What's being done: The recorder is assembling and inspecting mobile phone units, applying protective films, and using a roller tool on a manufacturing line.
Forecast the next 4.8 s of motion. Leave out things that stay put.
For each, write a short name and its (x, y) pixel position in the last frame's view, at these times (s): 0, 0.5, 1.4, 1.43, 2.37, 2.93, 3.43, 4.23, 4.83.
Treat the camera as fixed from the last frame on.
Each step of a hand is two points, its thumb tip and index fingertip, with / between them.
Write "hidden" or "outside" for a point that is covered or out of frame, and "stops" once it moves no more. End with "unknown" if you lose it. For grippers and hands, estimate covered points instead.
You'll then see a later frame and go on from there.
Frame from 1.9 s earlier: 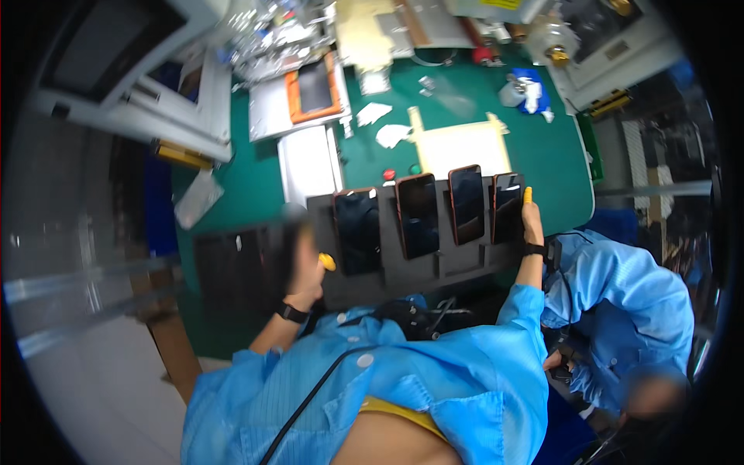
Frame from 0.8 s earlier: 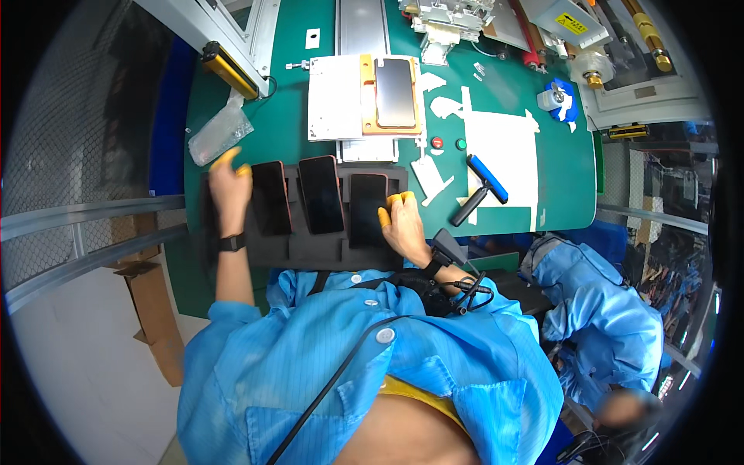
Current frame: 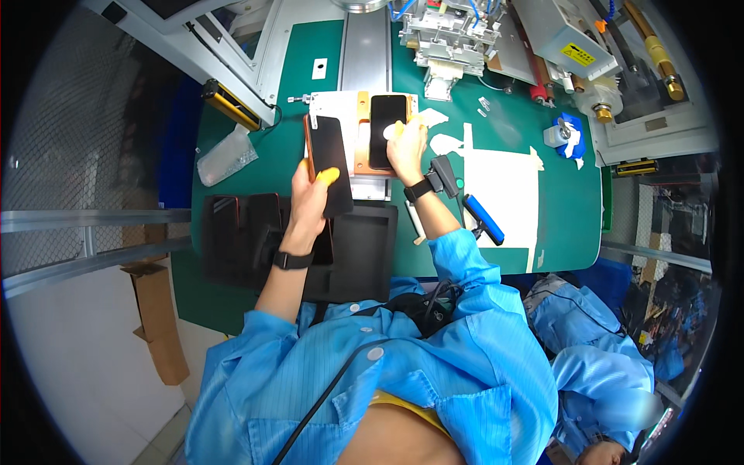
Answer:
orange phone with black screen: (330, 164) (320, 215) (314, 228) (314, 228) (355, 218) (303, 251) hidden hidden hidden
orange phone with black screen: (319, 238) (319, 238) (319, 238) (319, 238) (319, 238) (319, 238) (318, 243) (314, 229) (367, 215)
orange phone with black screen: (263, 224) (263, 224) (263, 224) (263, 224) (263, 224) (263, 224) (289, 233) (275, 224) (263, 228)
orange phone with black screen: (224, 227) (224, 227) (224, 227) (224, 227) (224, 227) (224, 227) (245, 236) (230, 226) (222, 228)
blue roller with black handle: (480, 223) (478, 222) (418, 184) (432, 182) (499, 211) (487, 223) stops
left hand: (334, 169)/(330, 152) (326, 224)/(324, 202) (322, 234)/(316, 216) (322, 233)/(315, 216) (307, 214)/(352, 194) (285, 252)/(288, 238) (189, 232)/(182, 224) (218, 245)/(211, 235) (369, 141)/(355, 134)
right hand: (399, 128)/(410, 124) (483, 225)/(483, 237) (423, 182)/(428, 188) (433, 185)/(437, 189) (500, 210)/(500, 216) (487, 220)/(499, 227) (424, 246)/(438, 235) (349, 240)/(355, 228) (391, 225)/(400, 209)

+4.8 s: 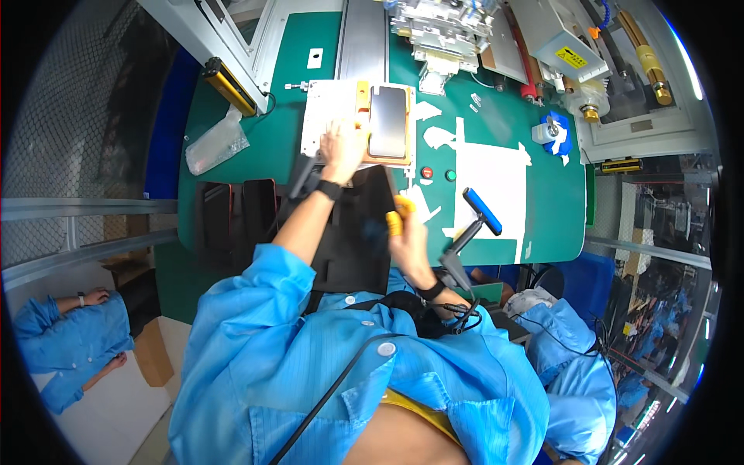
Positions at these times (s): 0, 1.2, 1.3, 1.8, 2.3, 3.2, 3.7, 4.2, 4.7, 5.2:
orange phone with black screen: (387, 122) (330, 205) (323, 210) (312, 224) (339, 234) (363, 242) (362, 236) (366, 241) stops
orange phone with black screen: (374, 202) (387, 122) stops
blue roller with black handle: (478, 217) (483, 178) (452, 129) (410, 131) (420, 181) (477, 210) (475, 200) (465, 222) stops
left hand: (370, 132)/(356, 123) (332, 215)/(334, 195) (325, 218)/(327, 198) (310, 234)/(315, 214) (340, 249)/(334, 229) (352, 278)/(329, 229) (345, 261)/(320, 214) (344, 267)/(339, 227) (304, 260)/(305, 252) (262, 225)/(266, 217)
right hand: (391, 214)/(401, 199) (485, 171)/(479, 176) (451, 121)/(447, 132) (405, 130)/(412, 132) (419, 186)/(422, 191) (476, 203)/(472, 213) (473, 188)/(471, 199) (445, 220)/(455, 228) (313, 224)/(310, 217) (277, 221)/(287, 221)

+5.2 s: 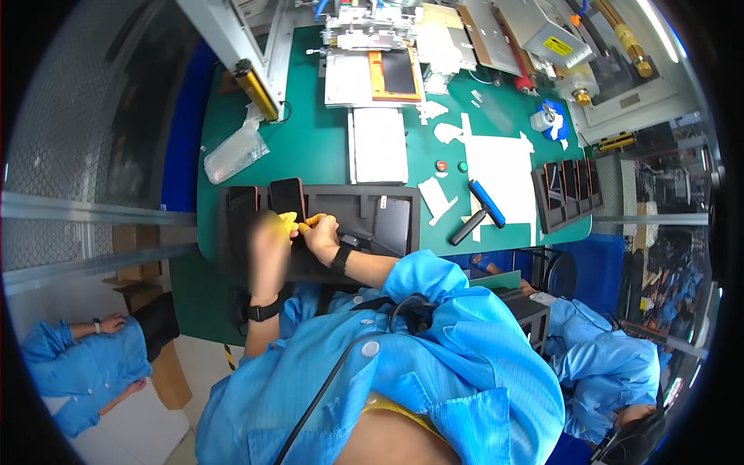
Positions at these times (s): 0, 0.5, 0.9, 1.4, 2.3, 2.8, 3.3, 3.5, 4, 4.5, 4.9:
orange phone with black screen: (398, 72) (398, 72) (399, 102) (368, 158) (355, 179) (322, 196) (357, 180) (379, 173) (427, 162) (335, 238) (351, 229)
orange phone with black screen: (287, 206) (402, 194) (442, 143) (401, 119) stops
blue roller with black handle: (482, 209) (482, 209) (482, 209) (482, 209) (436, 102) (426, 109) (459, 175) (485, 187) (491, 204) stops
left hand: (288, 224)/(291, 217) (352, 137)/(347, 130) (387, 124)/(373, 125) (330, 189)/(325, 171) (333, 206)/(328, 187) (309, 220)/(320, 203) (317, 201)/(347, 190) (327, 194)/(362, 183) (358, 183)/(391, 178) (303, 233)/(303, 229) (341, 230)/(320, 211)
right hand: (299, 225)/(308, 225) (413, 213)/(419, 197) (447, 159)/(453, 146) (406, 138)/(414, 126) (431, 95)/(431, 112) (422, 104)/(433, 115) (459, 173)/(462, 184) (482, 177)/(481, 193) (493, 198)/(495, 208) (490, 192)/(489, 203) (478, 183)/(496, 189)

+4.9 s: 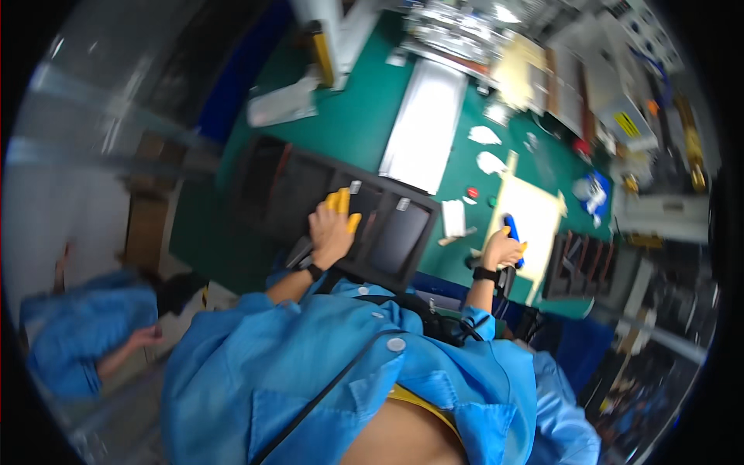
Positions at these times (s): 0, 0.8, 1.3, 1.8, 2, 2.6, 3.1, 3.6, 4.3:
orange phone with black screen: (452, 136) (452, 136) (452, 136) (452, 136) (429, 117) (371, 165) (370, 177) (345, 183) (385, 180)
orange phone with black screen: (263, 172) (251, 155) (323, 176) (474, 196) (467, 154) (452, 136) stops
blue roller with black handle: (509, 244) (513, 246) (513, 246) (513, 246) (513, 246) (507, 238) (508, 165) (469, 149) (507, 227)
left hand: (357, 216)/(344, 190) (243, 204)/(249, 199) (314, 166)/(316, 159) (447, 138)/(429, 129) (431, 129)/(426, 122) (361, 172)/(367, 154) (364, 186)/(364, 161) (337, 186)/(340, 168) (343, 171)/(378, 166)
right hand: (503, 225)/(516, 238) (260, 164)/(264, 167) (317, 196)/(325, 188) (484, 207)/(491, 199) (477, 167)/(487, 159) (507, 232)/(508, 243) (506, 161)/(500, 166) (466, 146)/(467, 158) (502, 221)/(500, 230)

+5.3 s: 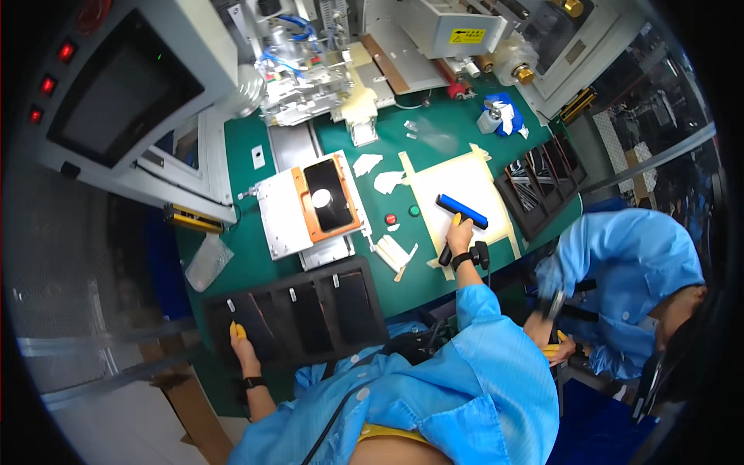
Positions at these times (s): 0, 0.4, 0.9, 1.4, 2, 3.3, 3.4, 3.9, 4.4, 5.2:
orange phone with black screen: (328, 194) (328, 194) (328, 194) (328, 194) (328, 194) (333, 275) (334, 276) (336, 280) (342, 275) (313, 227)
blue roller with black handle: (459, 219) (455, 233) stops
clear protective film: hidden hidden hidden hidden hidden hidden hidden hidden (340, 276) (442, 133)
left hand: (237, 329)/(234, 319) (269, 319)/(251, 313) (272, 320)/(250, 317) (272, 317)/(250, 316) (280, 288)/(267, 277) (294, 262)/(343, 251) (296, 262)/(345, 253) (298, 266)/(346, 256) (308, 262)/(351, 255) (290, 220)/(296, 216)
right hand: (456, 214)/(459, 225) (451, 233)/(457, 238) (446, 232)/(452, 239) (447, 232)/(457, 235) (401, 260)/(415, 251) (374, 221)/(367, 213) (367, 226)/(358, 218) (370, 238)/(362, 227) (358, 242)/(359, 224) (448, 125)/(460, 130)

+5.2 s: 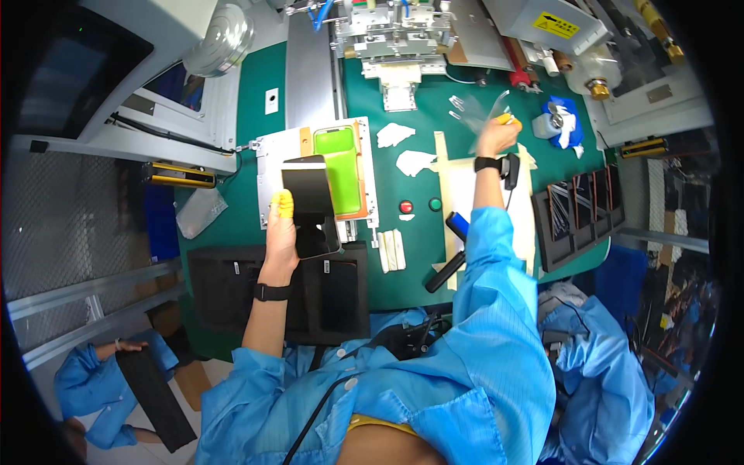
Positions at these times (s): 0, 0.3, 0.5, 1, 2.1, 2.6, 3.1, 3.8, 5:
orange phone with black screen: (312, 208) (324, 176) (340, 164) (334, 158) (332, 173) stops
blue roller with black handle: (460, 236) (460, 236) (460, 236) (460, 236) (369, 120) (369, 122) (471, 217) (499, 206) (481, 241)
clear protective film: (488, 121) (474, 111) (479, 129) stops
left hand: (287, 193)/(296, 186) (305, 164)/(308, 162) (325, 149)/(324, 145) (360, 178)/(319, 170) (277, 280)/(259, 266) (274, 286)/(256, 270) (286, 283)/(269, 266) (303, 271)/(289, 252) (295, 215)/(290, 211)
right hand: (497, 112)/(509, 123) (470, 118)/(490, 114) (423, 148)/(419, 141) (412, 245)/(414, 237) (352, 117)/(354, 130) (351, 119)/(356, 133) (463, 221)/(464, 223) (495, 206)/(495, 210) (541, 228)/(554, 222)

